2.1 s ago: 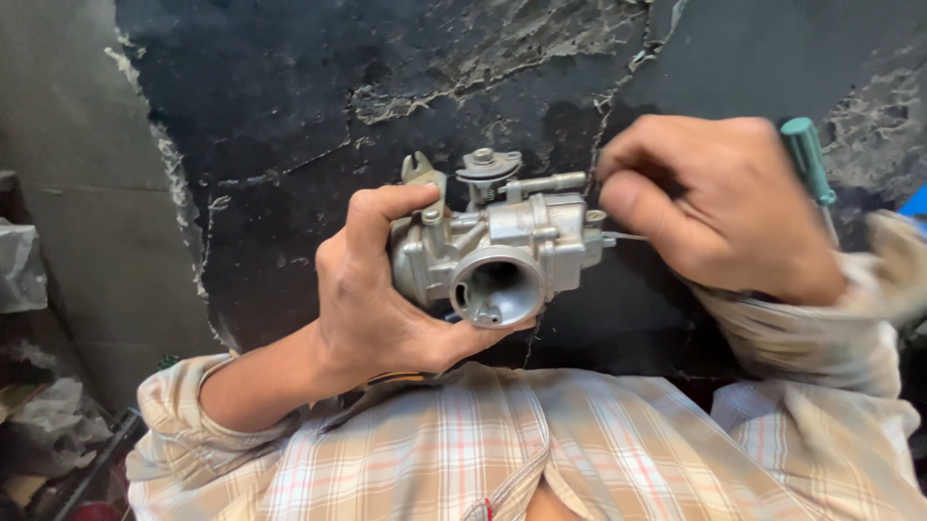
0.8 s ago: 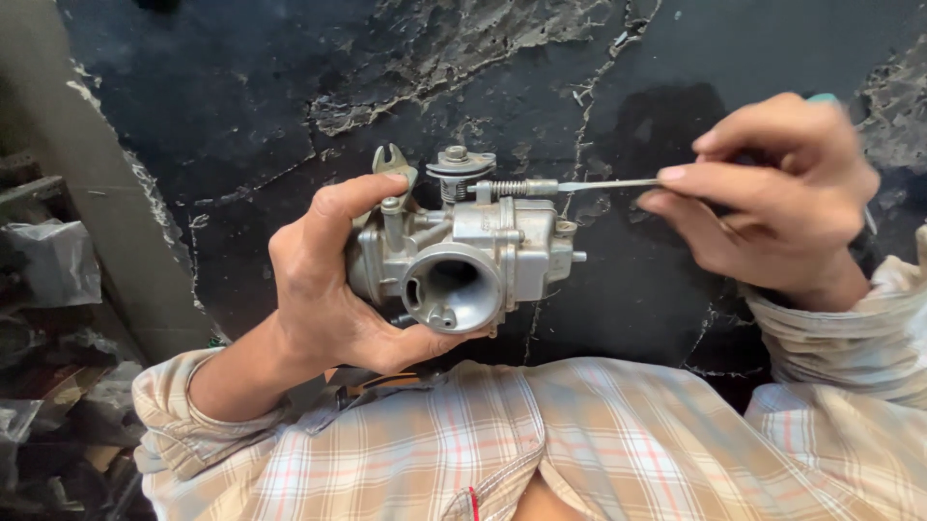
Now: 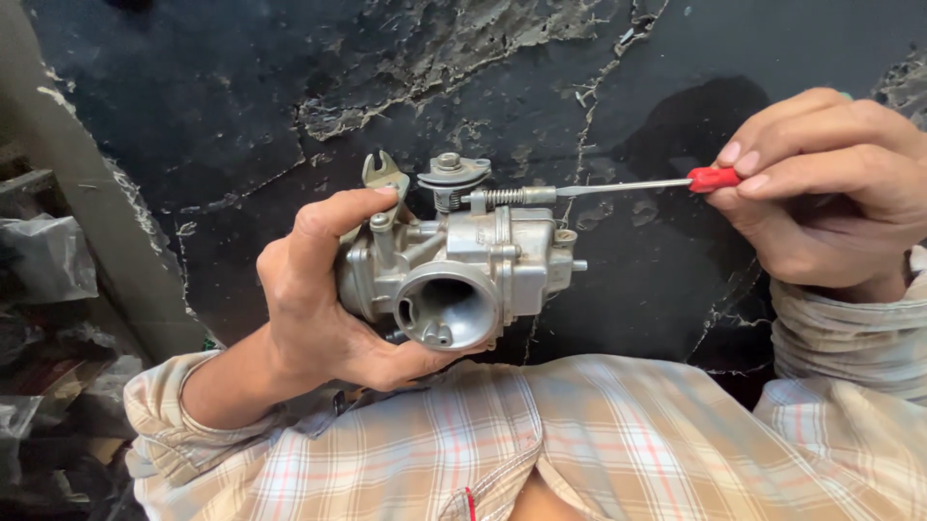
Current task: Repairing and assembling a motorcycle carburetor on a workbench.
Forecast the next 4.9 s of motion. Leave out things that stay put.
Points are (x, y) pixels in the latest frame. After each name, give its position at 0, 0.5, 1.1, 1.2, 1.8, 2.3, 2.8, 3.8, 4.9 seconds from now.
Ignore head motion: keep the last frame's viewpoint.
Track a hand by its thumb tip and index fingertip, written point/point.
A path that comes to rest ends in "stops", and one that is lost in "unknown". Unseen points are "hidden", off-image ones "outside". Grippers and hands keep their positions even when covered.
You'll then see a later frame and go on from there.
silver metal carburetor: (452, 263) (444, 272) (450, 282) (449, 283) (446, 281) (442, 278) (444, 281) (440, 279) (441, 288)
small red-handled screwdriver: (678, 182) (684, 181) (691, 192) (690, 190) (686, 194) (690, 188) (680, 199) (683, 194) (683, 203)
left hand: (473, 327)/(391, 189) (466, 327)/(377, 196) (466, 341)/(383, 216) (465, 343)/(380, 219) (464, 343)/(378, 218) (462, 343)/(375, 217) (460, 343)/(374, 220) (459, 341)/(376, 218) (458, 347)/(375, 227)
right hand: (708, 184)/(752, 180) (746, 181)/(778, 169) (750, 200)/(761, 151) (736, 193)/(754, 163) (717, 200)/(737, 164) (740, 182)/(743, 163) (726, 206)/(736, 172) (742, 192)/(734, 177) (738, 190)/(728, 183)

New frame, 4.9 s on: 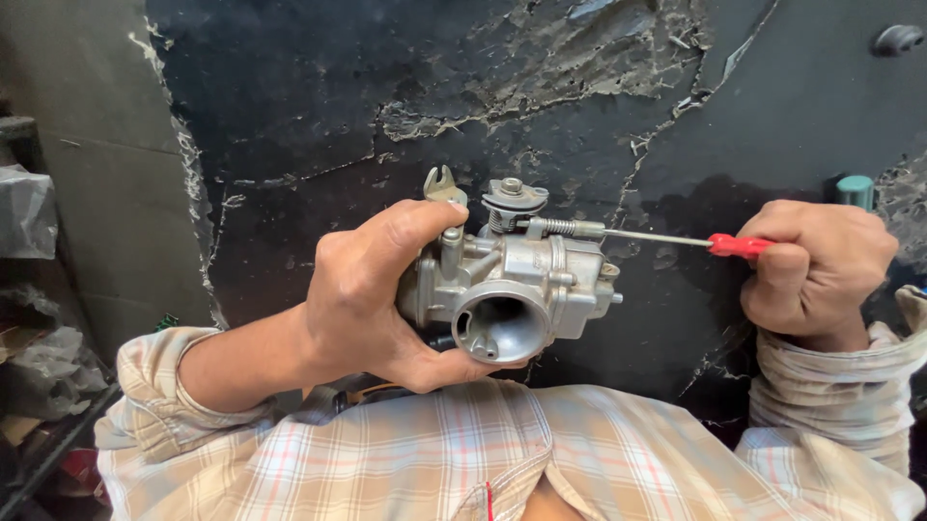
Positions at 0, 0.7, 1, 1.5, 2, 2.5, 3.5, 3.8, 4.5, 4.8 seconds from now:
small red-handled screwdriver: (710, 243) (713, 241) (710, 242) (714, 241) (714, 244) (719, 221) (701, 245) stops
left hand: (507, 341)/(461, 210) (508, 338)/(463, 213) (512, 339)/(466, 209) (510, 335)/(461, 209) (508, 339)/(463, 212) (533, 361)/(465, 224) (513, 349)/(465, 228) (509, 353)/(458, 234) (514, 360)/(465, 236) (516, 367)/(461, 243)
right hand: (767, 239)/(751, 232) (757, 240)/(746, 229) (755, 238)/(746, 228) (744, 239)/(755, 229) (758, 246)/(751, 228) (726, 218)/(769, 205) (717, 239)/(737, 221) (714, 257)/(736, 236) (712, 257)/(741, 224) (712, 240)/(728, 231)

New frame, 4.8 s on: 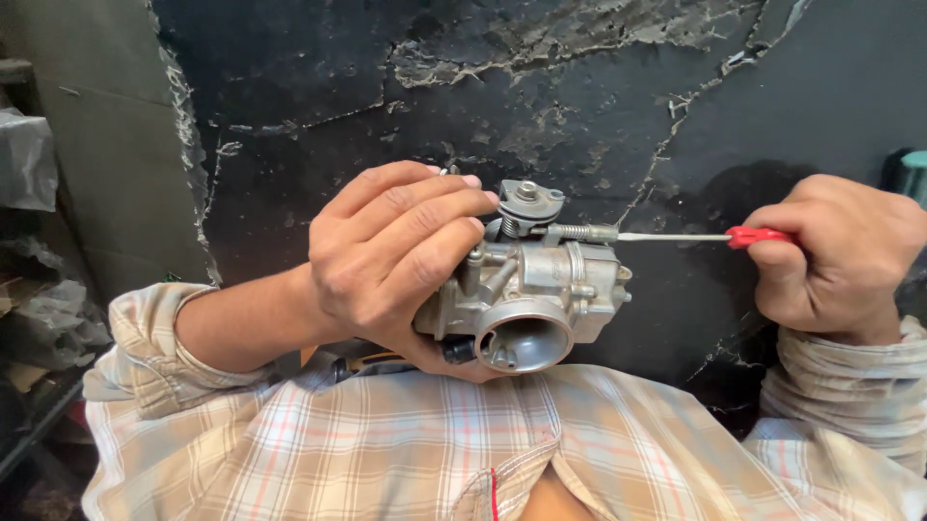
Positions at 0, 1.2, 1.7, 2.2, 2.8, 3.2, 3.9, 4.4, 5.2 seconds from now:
silver metal carburetor: (523, 285) (518, 282) (521, 281) (519, 279) (518, 280) (518, 285) (522, 284) (513, 292) (504, 293)
small red-handled screwdriver: (726, 237) (718, 231) (719, 230) (716, 224) (713, 228) (710, 244) (704, 247) (695, 256) (700, 250)
right hand: (742, 230)/(758, 220) (721, 220)/(740, 211) (725, 218)/(743, 207) (703, 209)/(749, 200) (689, 220)/(740, 210) (699, 238)/(721, 219) (686, 240)/(721, 224) (695, 254)/(704, 234) (688, 245)/(710, 224)

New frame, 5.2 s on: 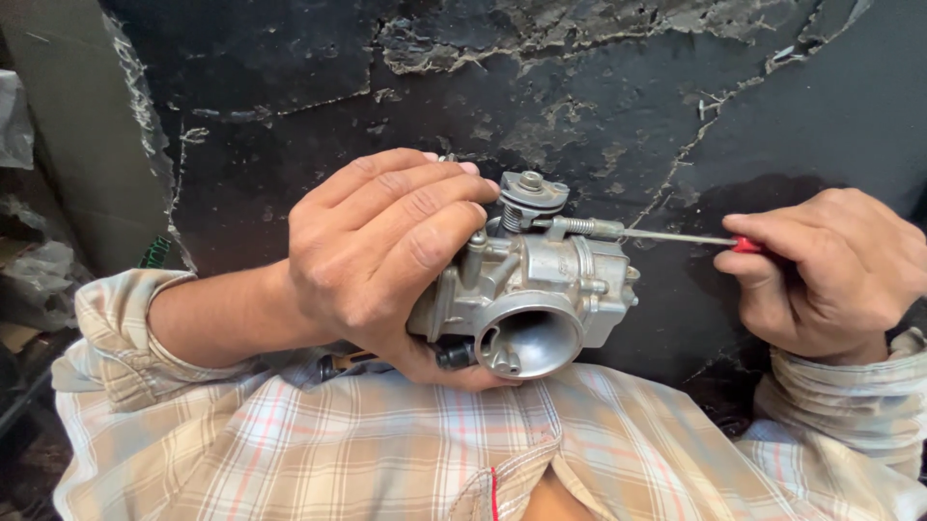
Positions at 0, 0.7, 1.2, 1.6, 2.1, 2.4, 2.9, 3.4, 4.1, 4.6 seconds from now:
silver metal carburetor: (524, 284) (518, 298) (506, 282) (514, 278) (521, 275) (521, 275) (513, 284) (514, 296) (541, 302) (510, 322)
small red-handled screwdriver: (727, 242) (804, 174) (798, 164) (802, 175) (777, 193) (814, 212) (792, 218) (776, 229) (807, 326) (807, 326)
left hand: (533, 351)/(474, 204) (514, 366)/(478, 229) (505, 360)/(469, 203) (478, 305)/(502, 199) (434, 352)/(435, 196) (433, 349)/(400, 248) (475, 314)/(477, 267) (477, 328)/(483, 260) (492, 261)/(507, 353) (475, 356)/(474, 381)
right hand: (715, 235)/(741, 213) (797, 190)/(824, 171) (796, 185)/(833, 161) (805, 187)/(839, 164) (795, 188)/(818, 174) (827, 205)/(849, 195) (798, 205)/(819, 202) (781, 207)/(803, 200) (584, 345)/(629, 309) (578, 332)/(616, 325)

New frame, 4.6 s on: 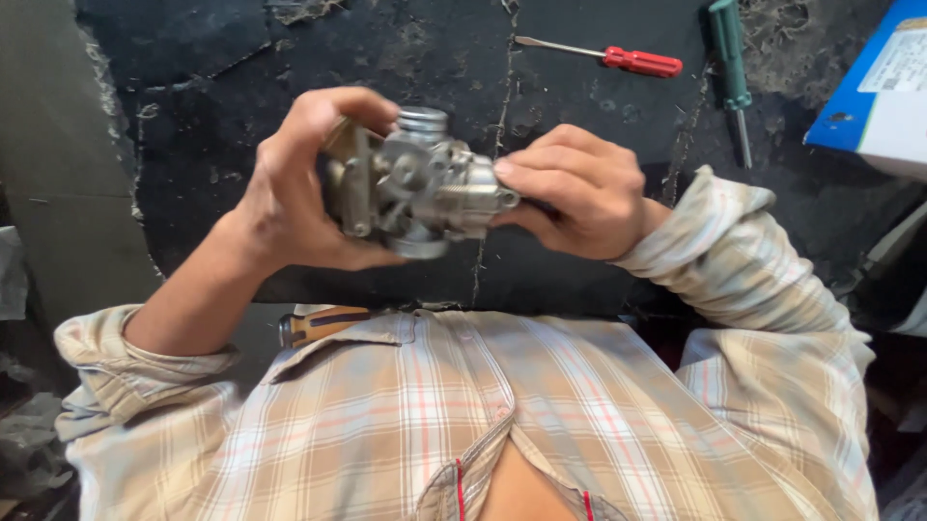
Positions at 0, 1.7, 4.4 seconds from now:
silver metal carburetor: (417, 182) (421, 128) (396, 235)
long screwdriver with orange and black handle: (339, 320) (861, 190) outside
left hand: (413, 258)/(350, 121) (407, 170)/(377, 63) unknown
right hand: (491, 206)/(504, 162) (546, 280)/(524, 227) (746, 129)/(810, 14)

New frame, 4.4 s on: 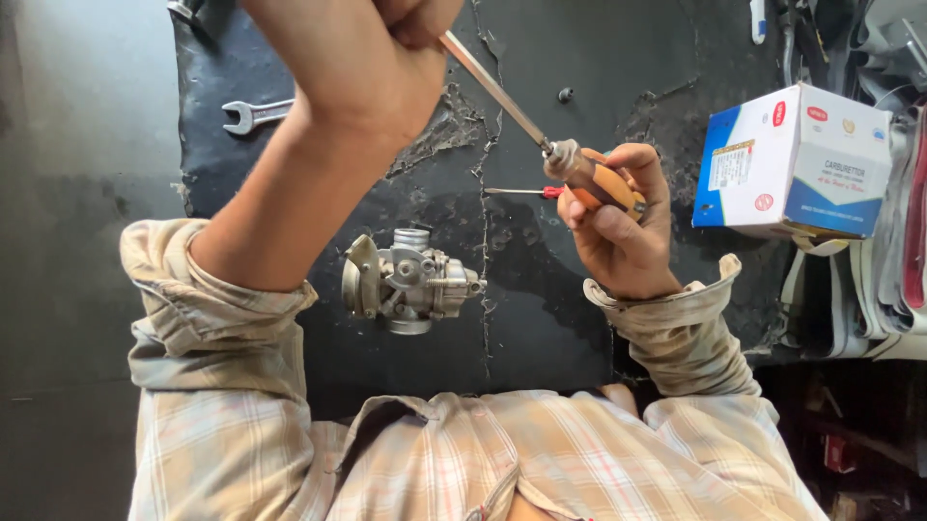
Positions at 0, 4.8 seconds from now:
silver metal carburetor: (411, 281) (431, 240)
left hand: outside/(349, 12) (464, 290)/(433, 210)

